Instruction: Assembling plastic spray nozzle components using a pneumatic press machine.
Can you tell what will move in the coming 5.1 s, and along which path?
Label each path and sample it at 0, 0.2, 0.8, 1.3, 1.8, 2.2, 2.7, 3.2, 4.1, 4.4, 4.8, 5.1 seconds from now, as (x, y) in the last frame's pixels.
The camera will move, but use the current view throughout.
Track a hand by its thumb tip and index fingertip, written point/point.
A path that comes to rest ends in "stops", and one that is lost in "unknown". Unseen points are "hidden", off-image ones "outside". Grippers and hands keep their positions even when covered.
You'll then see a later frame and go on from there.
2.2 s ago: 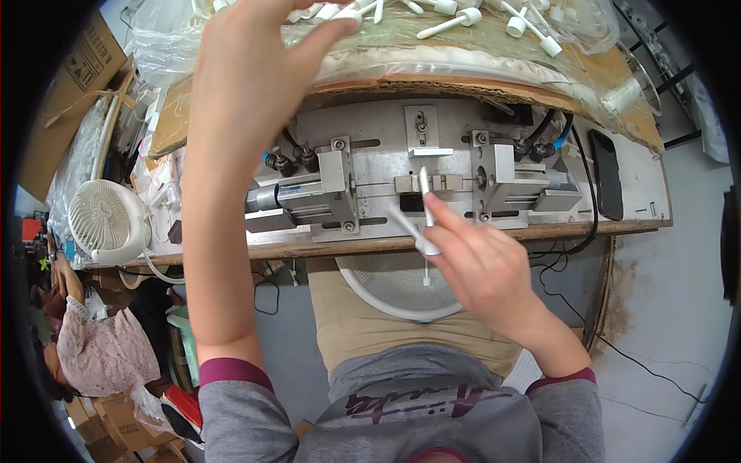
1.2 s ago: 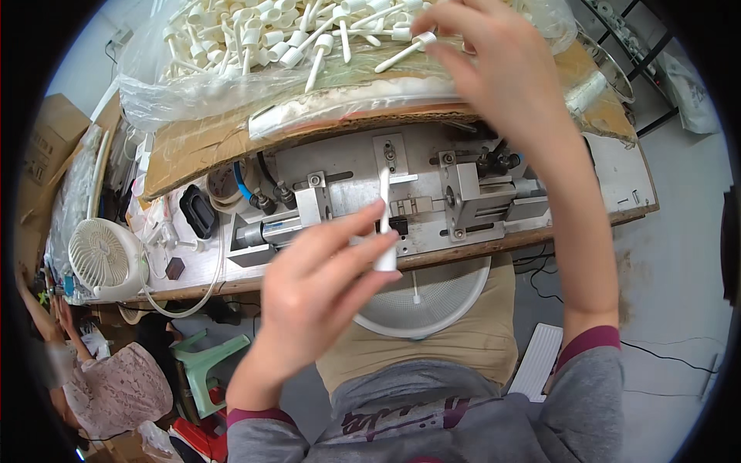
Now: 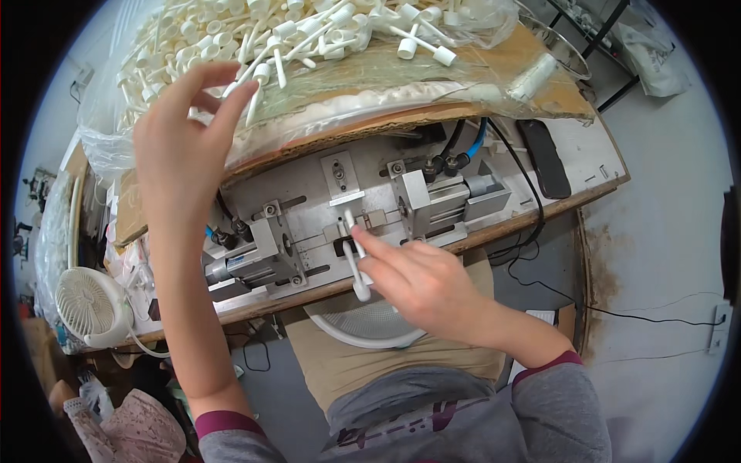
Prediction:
white plastic nozzle: (256, 93) (259, 76) (278, 166) (343, 223) (334, 219) (344, 298) hidden hidden hidden hidden hidden hidden
white plastic nozzle: (430, 47) (430, 47) (430, 47) (407, 45) (412, 59) (421, 68) (414, 95) (349, 227) hidden hidden hidden hidden
white plastic nozzle: hidden hidden hidden hidden hidden hidden hidden hidden (347, 246) (347, 218) (349, 237) (350, 287)
white plastic nozzle: (409, 43) (409, 43) (409, 43) (409, 43) (409, 43) (409, 43) (409, 43) (409, 43) (409, 43) (370, 64) (379, 210) (346, 236)
white plastic nozzle: hidden hidden hidden hidden hidden hidden (307, 87) (307, 87) (307, 87) (307, 87) (321, 78) (329, 73)
left hand: (255, 97)/(240, 85) (256, 85)/(248, 68) (292, 216)/(292, 165) (357, 282)/(356, 261) (363, 279)/(356, 252) (259, 62)/(262, 42) (294, 89)/(286, 73) (263, 91)/(257, 78) (346, 295)/(343, 266) (359, 282)/(356, 258) (354, 267)/(346, 231) (328, 81)/(304, 74)
right hand: (383, 288)/(375, 265) (375, 283)/(365, 269) (367, 269)/(360, 249) (407, 51)/(410, 34) (434, 64)/(424, 56) (437, 103)/(416, 81) (407, 154)/(392, 93) (375, 286)/(359, 264) (370, 95)/(380, 71) (360, 82)/(385, 70) (394, 250)/(386, 220) (378, 288)/(367, 272)

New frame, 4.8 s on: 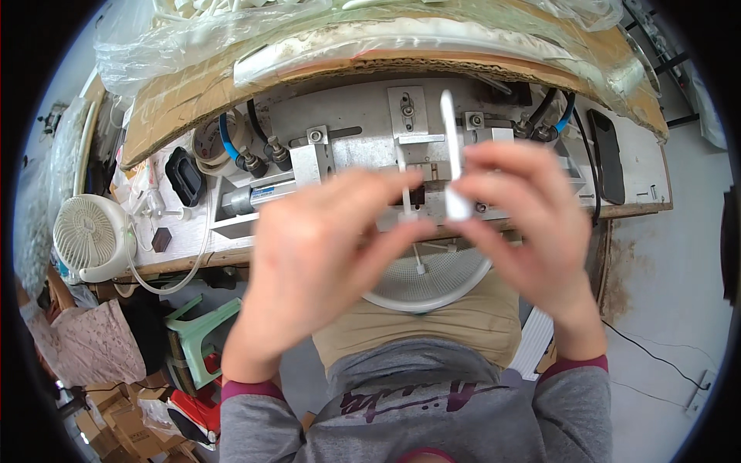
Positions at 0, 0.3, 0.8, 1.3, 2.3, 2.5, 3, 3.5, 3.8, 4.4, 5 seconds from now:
white plastic nozzle: (404, 185) (393, 245) hidden hidden hidden hidden hidden hidden hidden hidden hidden
white plastic nozzle: (453, 162) (401, 184) (395, 161) hidden hidden hidden hidden hidden hidden hidden hidden
white plastic nozzle: outside outside (436, 22) (334, 197) (399, 157) (400, 157) (396, 199) (396, 163) (402, 194) hidden hidden
white plastic nozzle: hidden hidden hidden hidden hidden (465, 19) (499, 166) (497, 118) (453, 188) (402, 205) (402, 195)
white plastic nozzle: hidden hidden hidden hidden hidden hidden hidden outside outside outside (354, 128)
left hand: (409, 224)/(411, 177) outside (460, 38)/(435, 4) (347, 264)/(343, 226) (404, 233)/(408, 209) (406, 236)/(411, 209) (399, 260)/(404, 216) (401, 239)/(406, 213) (361, 109)/(370, 73) outside (347, 198)/(354, 127)
right hand: (460, 214)/(466, 176) (425, 251)/(420, 232) (414, 234)/(413, 220) (463, 20)/(462, 4) outside (487, 37)/(482, 1) (487, 161)/(481, 113) (507, 187)/(503, 128) (451, 241)/(461, 207) (412, 247)/(410, 227) (419, 215)/(413, 190)

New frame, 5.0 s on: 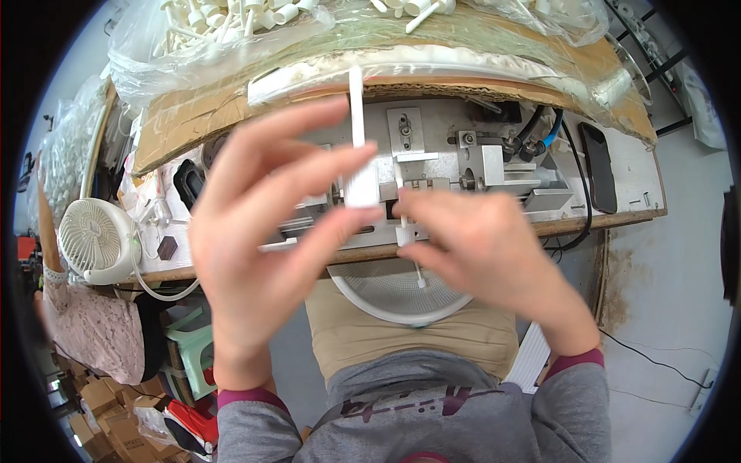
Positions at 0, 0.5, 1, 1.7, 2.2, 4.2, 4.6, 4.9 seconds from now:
white plastic nozzle: (360, 145) (397, 178) (395, 214) hidden hidden hidden hidden hidden
white plastic nozzle: (427, 13) (429, 23) (478, 43) (386, 176) (384, 205) hidden hidden hidden
small black plastic case: (189, 183) (189, 183) (189, 183) (189, 183) (188, 184) (623, 145) stops
left hand: (352, 208)/(360, 144) (402, 251)/(405, 227) (408, 196)/(400, 161) (378, 39)/outside (200, 214)/(187, 199) unknown
right hand: (418, 226)/(412, 203) (446, 15)/(443, 6) (495, 71)/(491, 51) (407, 247)/(406, 234) (399, 249)/(402, 229) (645, 146)/(661, 132) (507, 36)/(506, 17) (402, 32)/(419, 19)

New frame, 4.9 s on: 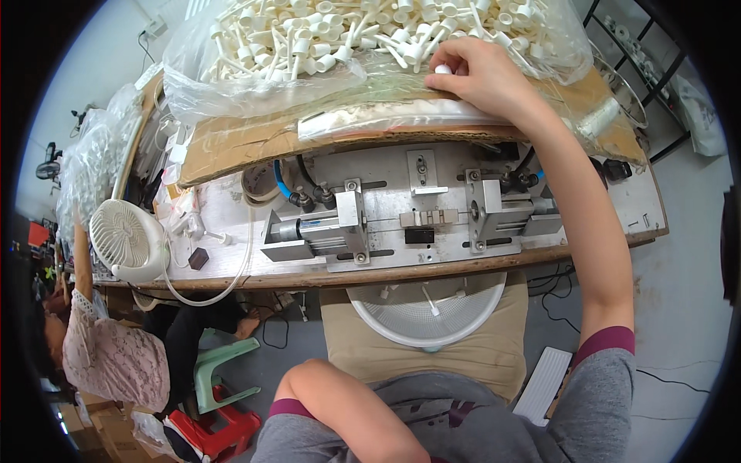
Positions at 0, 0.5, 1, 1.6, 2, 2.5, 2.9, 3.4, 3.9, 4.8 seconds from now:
white plastic nozzle: (443, 69) (437, 247) (521, 169) (633, 213) (629, 219) stops
white plastic nozzle: hidden hidden (424, 68) (405, 194) (411, 237) (412, 243) (417, 219) (416, 212) (422, 231) hidden
white plastic nozzle: hidden hidden hidden hidden hidden hidden hidden (430, 75) (456, 207) (415, 227)
left hand: outside (404, 72)/(410, 39) (421, 80)/(426, 63) (398, 250)/(408, 213) (408, 286)/(416, 255) (409, 291)/(415, 258) (419, 278)/(422, 257) (419, 274)/(422, 252) (417, 164)/(420, 136) (384, 204)/(374, 166)
right hand: (425, 85)/(437, 72) (444, 271)/(446, 252) (510, 198)/(529, 179) (621, 216)/(630, 209) (617, 219)/(623, 217) (622, 212)/(642, 206) (444, 51)/(429, 38) (422, 87)/(417, 68) (462, 248)/(464, 221) (447, 134)/(455, 112)

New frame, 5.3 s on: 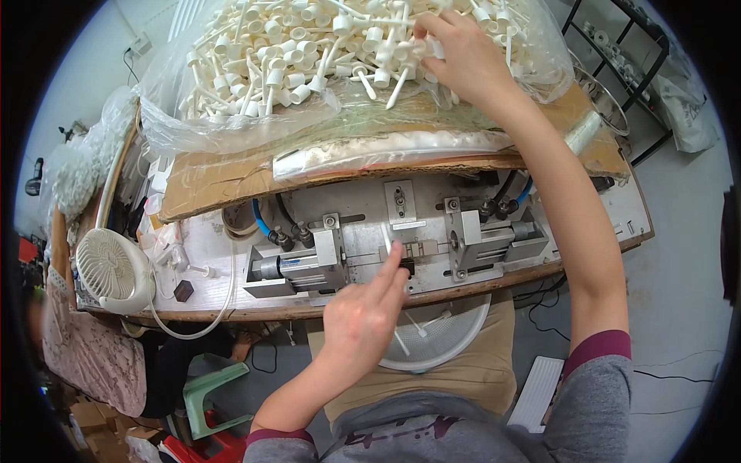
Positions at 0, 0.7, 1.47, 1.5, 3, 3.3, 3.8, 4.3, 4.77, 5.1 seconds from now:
white plastic nozzle: hidden (408, 116) (394, 249) (395, 248) hidden hidden hidden hidden hidden hidden
white plastic nozzle: hidden hidden hidden hidden (392, 243) (400, 270) hidden hidden hidden hidden
white plastic nozzle: hidden hidden hidden hidden (435, 156) (426, 266) (396, 238) hidden hidden hidden
white plastic nozzle: hidden hidden hidden hidden (381, 124) (381, 124) (410, 131) (395, 250) (396, 241) (401, 298)
white plastic nozzle: hidden hidden hidden hidden (390, 109) (392, 107) (396, 105) (398, 103) (441, 128) (415, 276)
left hand: (399, 297)/(400, 277) (402, 301)/(402, 282) (437, 112)/(410, 101) (438, 114)/(412, 103) (401, 303)/(403, 281) (386, 158)/(380, 146) (420, 142)/(406, 126) (401, 308)/(403, 287) (399, 303)/(405, 279) (326, 102)/(335, 85)
right hand: (425, 50)/(425, 34) (402, 130)/(427, 118) (416, 309)/(407, 290) (415, 306)/(407, 288) (443, 199)/(442, 168) (426, 307)/(430, 287) (409, 296)/(412, 283) (421, 93)/(421, 87) (453, 146)/(445, 125) (425, 311)/(427, 291)

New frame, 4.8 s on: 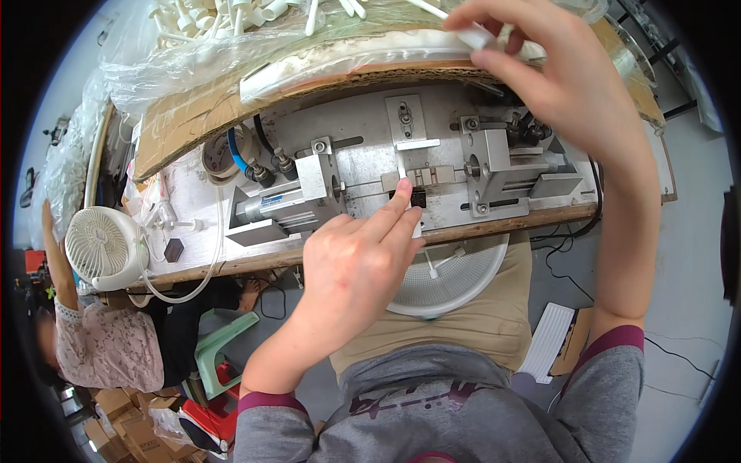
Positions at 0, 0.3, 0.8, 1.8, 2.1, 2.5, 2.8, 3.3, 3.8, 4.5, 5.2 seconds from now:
white plastic nozzle: (402, 169) (409, 239) hidden hidden hidden hidden hidden hidden hidden hidden hidden
white plastic nozzle: (455, 23) (426, 213) (397, 164) hidden hidden hidden hidden hidden hidden hidden hidden
white plastic nozzle: hidden hidden hidden hidden (448, 22) (401, 164) (375, 207) (380, 168) (381, 252) hidden hidden
white plastic nozzle: hidden hidden hidden outside outside (419, 151) (449, 162) (444, 182) (377, 166) hidden hidden
white plastic nozzle: hidden hidden hidden (313, 26) (313, 26) (313, 26) (313, 26) (313, 26) (365, 99) (418, 191) (411, 201)
white plastic nozzle: hidden hidden hidden hidden hidden hidden hidden hidden hidden outside (444, 182)
left hand: (408, 244)/(414, 214) (300, 8)/outside outside (392, 245)/(390, 220) (404, 244)/(403, 216) (407, 242)/(401, 218) (370, 256)/(375, 222) (384, 247)/(389, 216) (342, 17)/(293, 27) (416, 254)/(421, 226) (375, 116)/(378, 84)
right hand: (473, 48)/(460, 22) (439, 255)/(441, 230) (419, 233)/(422, 227) outside (447, 0)/outside (400, 216)/(408, 165) (417, 220)/(436, 165) (443, 244)/(446, 198) (405, 242)/(397, 227) (441, 3)/outside (458, 230)/(456, 191)

